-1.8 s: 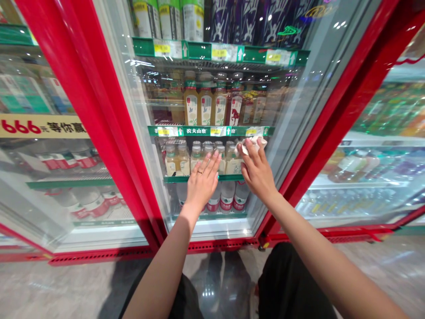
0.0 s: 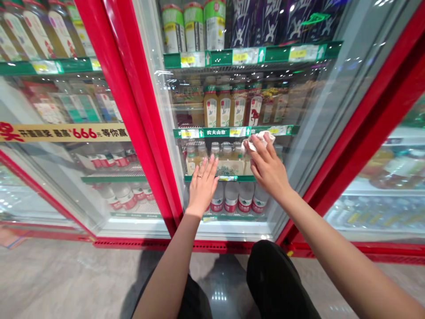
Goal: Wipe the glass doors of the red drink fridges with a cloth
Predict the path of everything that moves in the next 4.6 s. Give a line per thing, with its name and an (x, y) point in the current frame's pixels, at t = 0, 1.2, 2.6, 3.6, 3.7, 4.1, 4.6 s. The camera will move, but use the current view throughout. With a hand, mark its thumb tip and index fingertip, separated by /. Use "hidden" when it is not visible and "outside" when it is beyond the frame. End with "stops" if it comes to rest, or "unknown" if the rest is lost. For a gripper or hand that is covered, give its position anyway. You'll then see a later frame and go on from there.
white cleaning cloth: (259, 141) (246, 137) (228, 136) (222, 136) (220, 136) (225, 135) (221, 141)
left hand: (216, 178)/(217, 160) (214, 177)/(217, 160) (206, 173)/(205, 155) (204, 173)/(202, 154) (204, 172)/(202, 153) (202, 173)/(199, 154) (200, 173)/(197, 153)
right hand: (252, 161)/(246, 141) (240, 157)/(233, 136) (224, 157)/(212, 136) (219, 155)/(204, 133) (218, 156)/(202, 136) (222, 156)/(207, 137) (220, 161)/(204, 144)

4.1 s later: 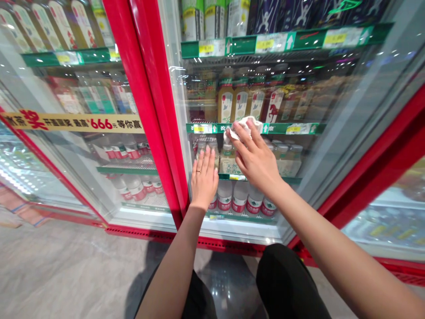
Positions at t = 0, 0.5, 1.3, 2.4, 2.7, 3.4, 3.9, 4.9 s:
white cleaning cloth: (243, 130) (238, 137) (228, 132) (224, 133) (212, 129) (220, 134) (215, 136) (209, 130)
left hand: (214, 170)/(213, 149) (212, 169)/(211, 149) (208, 169)/(207, 150) (199, 167)/(195, 148) unknown
right hand: (237, 153)/(223, 132) (235, 158)/(219, 139) (223, 155)/(207, 134) (220, 156)/(204, 138) (210, 153)/(192, 136) (217, 155)/(201, 139) (214, 158)/(197, 145) (208, 153)/(193, 140)

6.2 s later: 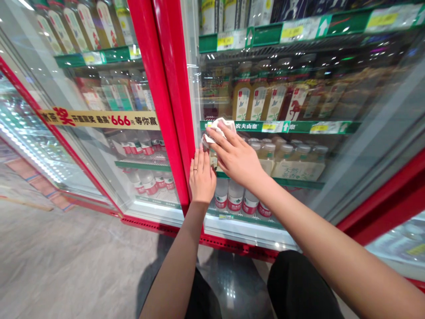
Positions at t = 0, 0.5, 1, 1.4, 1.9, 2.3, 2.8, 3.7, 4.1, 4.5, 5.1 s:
white cleaning cloth: (218, 132) (218, 133) (219, 133) (220, 138) (210, 135) (205, 135) (206, 129) (200, 136) (201, 142) (207, 145) (212, 148)
left hand: (208, 167)/(207, 149) (208, 168)/(207, 149) (207, 166)/(203, 147) (198, 166)/(190, 146) (191, 170)/(187, 149) (188, 176)/(186, 154) stops
right hand: (219, 153)/(203, 141) (218, 156)/(203, 143) (219, 155)/(204, 144) (219, 158)/(202, 148) (210, 157)/(194, 147) (205, 156)/(187, 143) (203, 143)/(190, 141) (208, 154)/(187, 143) (208, 163)/(190, 146) (215, 166)/(198, 150) (220, 169)/(203, 154)

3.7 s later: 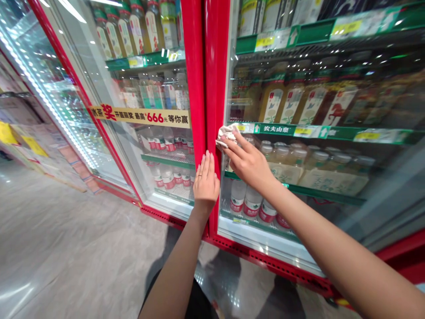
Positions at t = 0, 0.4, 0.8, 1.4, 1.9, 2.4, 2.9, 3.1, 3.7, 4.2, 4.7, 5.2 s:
white cleaning cloth: (230, 136) (230, 142) (235, 146) (240, 150) (243, 149) (249, 151) (252, 151) (255, 156) (254, 153) (258, 154) (261, 157) (263, 156)
right hand: (235, 155)/(216, 143) (234, 164)/(219, 146) (241, 168)/(226, 150) (246, 171)/(230, 155) (251, 172)/(233, 155) (256, 174)/(239, 159) (258, 174)/(241, 158) (262, 176)/(245, 162) (262, 173)/(243, 156) (264, 175)/(246, 156) (266, 179)/(250, 158) (268, 179)/(250, 157)

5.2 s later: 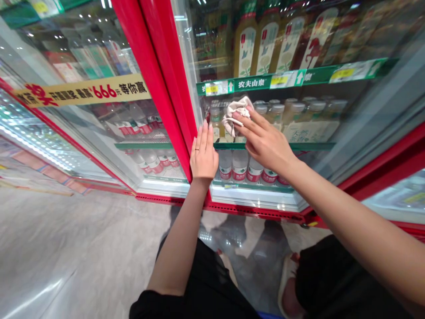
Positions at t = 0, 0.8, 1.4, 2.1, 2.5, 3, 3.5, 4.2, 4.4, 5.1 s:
white cleaning cloth: (238, 116) (235, 115) (243, 117) (245, 108) (246, 110) (251, 104) (251, 111) (253, 107) (254, 114) (252, 104)
left hand: (209, 149)/(211, 124) (212, 150)/(215, 124) (214, 150)/(218, 125) (215, 150)/(218, 126) (215, 150)/(218, 127) (219, 151)/(223, 128) (240, 139)/(248, 109) (242, 125)/(266, 96) (247, 129)/(266, 103) (242, 123)/(264, 92)
right hand: (246, 140)/(224, 120) (245, 140)/(222, 118) (251, 141)/(231, 118) (251, 136)/(232, 115) (252, 134)/(233, 115) (255, 132)/(237, 112) (259, 137)/(241, 122) (308, 142)/(327, 113) (306, 143)/(329, 112) (306, 148)/(328, 119)

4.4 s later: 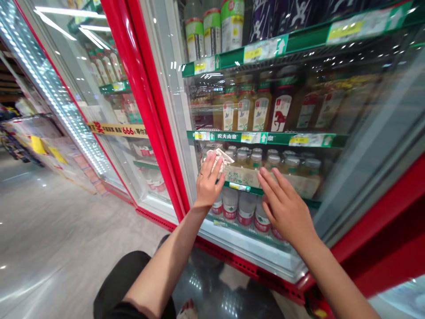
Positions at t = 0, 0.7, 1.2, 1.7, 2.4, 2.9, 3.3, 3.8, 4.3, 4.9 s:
white cleaning cloth: (218, 161) (216, 154) (219, 154) (226, 151) (234, 156) (240, 166) (238, 155) (240, 156) (241, 154) (247, 156)
left hand: (217, 171)/(220, 156) (211, 167)/(221, 148) (214, 168)/(227, 147) (226, 165)/(231, 145) (231, 173)/(241, 151) (236, 179)/(249, 160) (239, 172)/(245, 150) (242, 173)/(249, 150) (244, 171)/(250, 146) (246, 173)/(256, 149)
right hand: (264, 195)/(261, 174) (264, 200)/(260, 179) (272, 200)/(271, 177) (273, 199)/(273, 175) (275, 202)/(278, 180) (278, 205)/(280, 184) stops

